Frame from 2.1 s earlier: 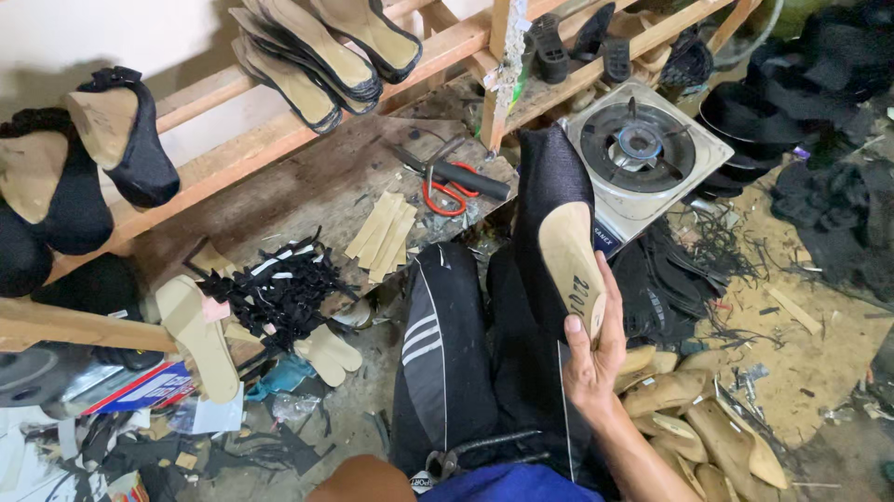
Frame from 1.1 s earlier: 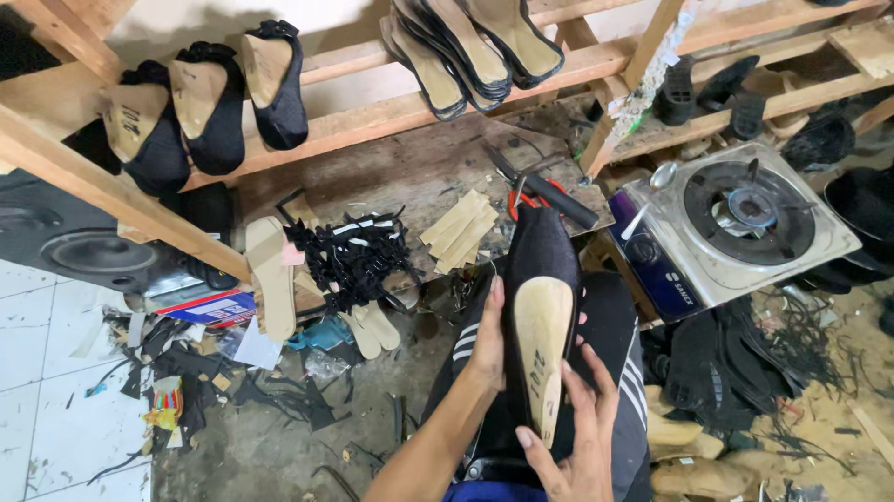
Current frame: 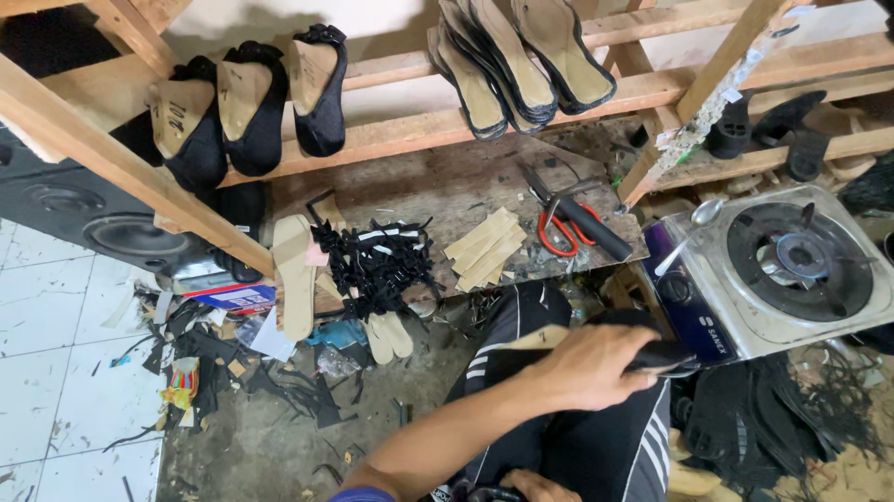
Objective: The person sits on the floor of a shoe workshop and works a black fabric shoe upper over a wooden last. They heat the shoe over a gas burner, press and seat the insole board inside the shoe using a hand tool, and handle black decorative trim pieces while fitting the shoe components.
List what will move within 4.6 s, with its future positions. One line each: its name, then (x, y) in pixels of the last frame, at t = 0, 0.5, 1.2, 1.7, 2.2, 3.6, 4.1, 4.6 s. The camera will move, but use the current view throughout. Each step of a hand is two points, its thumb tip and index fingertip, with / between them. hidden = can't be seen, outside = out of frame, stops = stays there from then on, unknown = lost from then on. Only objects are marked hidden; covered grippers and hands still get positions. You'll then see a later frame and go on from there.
plain black shoe upper on wooden last: (603, 346) (584, 376) (571, 380) (602, 373) (608, 375) (599, 395) (563, 401) (600, 453)
black shoe with ruffled buckle trim on wooden last: (317, 92) (317, 92) (317, 92) (317, 92) (317, 92) (314, 88) (458, 254) (521, 316)
metal lasting pincers: (485, 494) (683, 458) (680, 458) (688, 460) (651, 494) outside stops
left hand: (653, 382)/(655, 338) (568, 331)/(567, 293) (452, 235)/(457, 210) (604, 399)/(623, 338) (607, 407)/(616, 346) (313, 84)/(291, 76) (375, 278)/(421, 264) (441, 332)/(476, 326)
right hand: (497, 480)/(488, 457) (691, 478)/(645, 453) (678, 461)/(661, 454) (676, 465)/(662, 459) (621, 492)/(615, 485) (634, 433)/(624, 405) (587, 432)/(599, 414) (586, 426)/(606, 400)

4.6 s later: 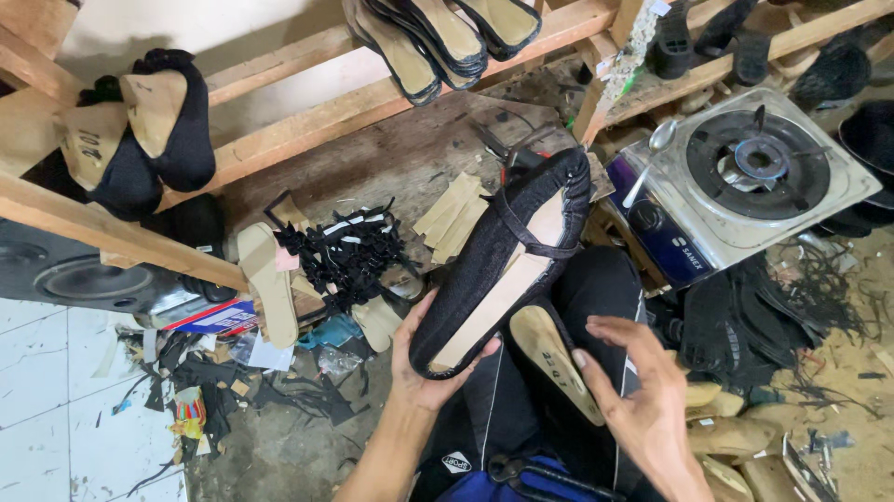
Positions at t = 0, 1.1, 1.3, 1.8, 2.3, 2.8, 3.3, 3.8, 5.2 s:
black shoe with ruffled buckle trim on wooden last: (500, 265) (539, 304) (543, 305) (547, 305) (527, 322) (530, 318) (582, 315) (583, 317) (493, 251)
left hand: (425, 299)/(458, 285) (470, 394)/(472, 333) (482, 404)/(480, 342) (475, 397)/(476, 337) (426, 369)/(438, 334) (429, 343)/(455, 313) (568, 422)/(553, 369) (575, 415)/(577, 367) (517, 335)/(461, 278)
right hand: (581, 355)/(596, 326) (625, 285)/(635, 271) (625, 285)/(635, 269) (628, 284)/(642, 275) (633, 293)/(638, 283) (622, 307)/(638, 288) (564, 371)/(608, 268) (575, 369)/(603, 264) (574, 339)/(598, 269)

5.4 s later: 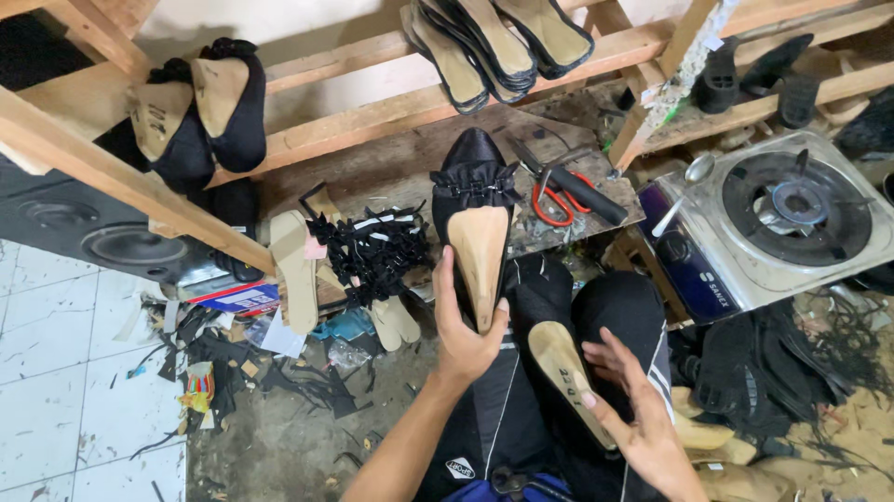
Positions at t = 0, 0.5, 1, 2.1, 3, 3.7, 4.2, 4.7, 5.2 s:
plain black shoe upper on wooden last: (560, 360) (558, 357) (574, 353) (613, 301) (879, 239) (834, 207) (600, 316) (666, 304) (692, 319)
black shoe with ruffled buckle trim on wooden last: (475, 226) (381, 104) (298, 70) (327, 123) stops
metal lasting pincers: (528, 487) (528, 487) (528, 487) (575, 482) hidden hidden hidden hidden outside
left hand: (500, 304)/(449, 250) (382, 168)/(352, 134) (324, 96)/(268, 50) (639, 284)/(637, 239) (556, 462)/(544, 449) (577, 412)/(583, 412) (620, 275)/(619, 231) (694, 303)/(710, 259) (715, 320)/(734, 277)
right hand: (585, 398)/(605, 331) (570, 424)/(581, 363) (607, 395)/(610, 371) (531, 495)/(541, 480) outside/(882, 253) (863, 216)/(854, 205) (587, 416)/(562, 418) (533, 457)/(531, 448) (725, 380)/(714, 387)

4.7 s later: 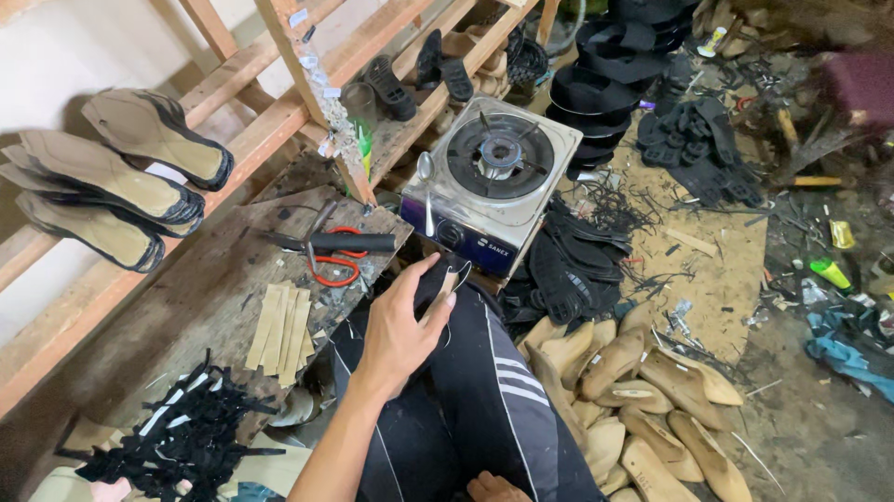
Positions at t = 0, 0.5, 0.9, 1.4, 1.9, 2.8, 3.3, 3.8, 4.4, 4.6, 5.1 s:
plain black shoe upper on wooden last: (430, 310) (455, 306) (463, 300) (457, 305) (449, 306) (454, 313) (453, 314) (447, 317) (451, 312) (441, 336) (443, 338)
metal lasting pincers: hidden (526, 340) (533, 268) (504, 269) (503, 327) (492, 323) (483, 314) (479, 312) stops
left hand: (446, 296)/(433, 255) (470, 296)/(458, 257) (472, 294)/(458, 259) (470, 296)/(461, 263) (456, 304)/(451, 267) (468, 321)/(456, 273) (454, 306)/(453, 275) (449, 303)/(449, 277) (450, 305)/(451, 278) (447, 303)/(452, 279) (449, 304)/(457, 284)
right hand: (461, 486)/(456, 479) (503, 337)/(505, 345) (504, 284)/(521, 279) (485, 283)/(495, 272) (512, 351)/(507, 351) (508, 348)/(503, 330) (508, 335)/(506, 325) (510, 331)/(509, 324) (500, 335)/(511, 321) (492, 332)/(499, 327) (503, 339)/(506, 333)

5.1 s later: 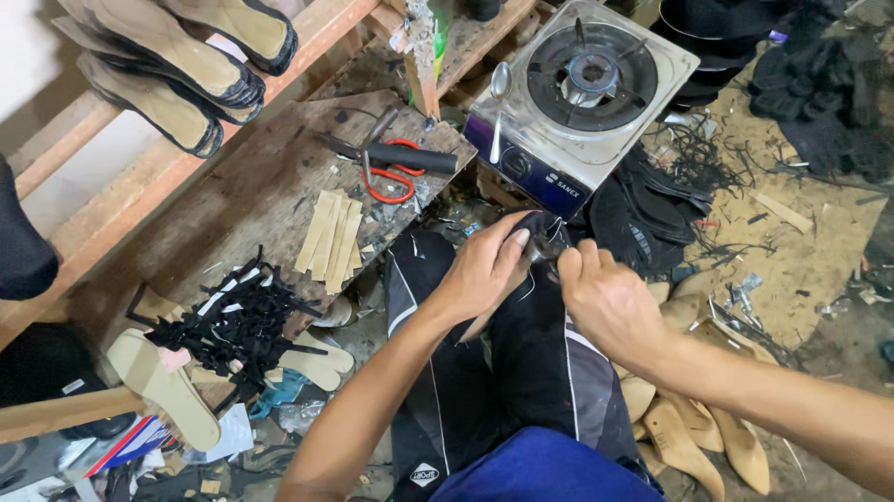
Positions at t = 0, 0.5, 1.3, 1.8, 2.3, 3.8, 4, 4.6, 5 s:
plain black shoe upper on wooden last: (508, 271) (508, 272) (504, 293) (447, 302) (442, 296) (447, 317) (449, 317) (458, 307) (453, 300)
metal lasting pincers: (549, 248) (548, 258) (538, 397) (474, 463) (474, 463) (474, 463) (474, 463) (474, 463) (488, 433)
black-handled metal hammer tool: (404, 158) (404, 158) (404, 158) (394, 149) (449, 173) (474, 280) (484, 303) (410, 154) (368, 154)
left hand: (522, 235)/(533, 214) (525, 235)/(538, 216) (527, 243)/(540, 219) (435, 241)/(441, 215) (451, 258)/(451, 234) (381, 240)/(449, 222) (378, 240)/(449, 223) (396, 239)/(451, 226) (446, 265)/(443, 243)
right hand: (572, 282)/(578, 276) (561, 281)/(574, 270) (551, 424)/(565, 410) (412, 162)/(401, 130) (441, 214)/(442, 184) (482, 317)/(499, 307) (481, 325)/(486, 306) (418, 179)/(424, 166) (393, 164)/(380, 128)

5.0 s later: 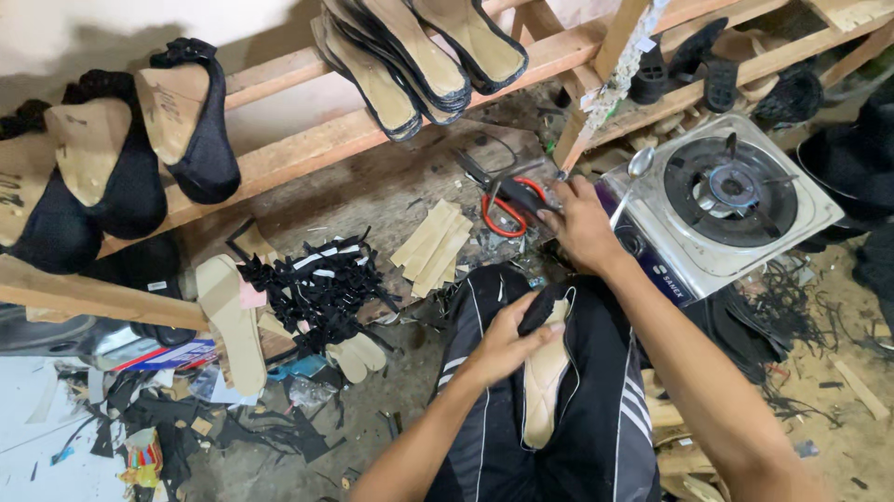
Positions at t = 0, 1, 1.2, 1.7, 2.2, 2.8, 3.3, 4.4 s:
plain black shoe upper on wooden last: (545, 363) (599, 343) (601, 357) (591, 362) (587, 350) (623, 390) (576, 353) (568, 374)
metal lasting pincers: outside (658, 465) (733, 398) (672, 344) (688, 410) (693, 422) (596, 353) (616, 409)
black-handled metal hammer tool: (524, 195) (550, 235) stops
left hand: (552, 325)/(552, 302) (619, 349)/(592, 278) (617, 364)/(610, 295) (586, 336)/(586, 319) (588, 346)/(581, 284) (626, 382)/(652, 332) (586, 327)/(608, 284) (558, 354)/(560, 266)
right hand: (540, 212)/(544, 176) (607, 469)/(648, 473) (624, 377)/(662, 366) (600, 350)/(625, 327) (657, 429)/(653, 411) (692, 462)/(685, 412) (580, 365)/(607, 350) (628, 447)/(609, 408)

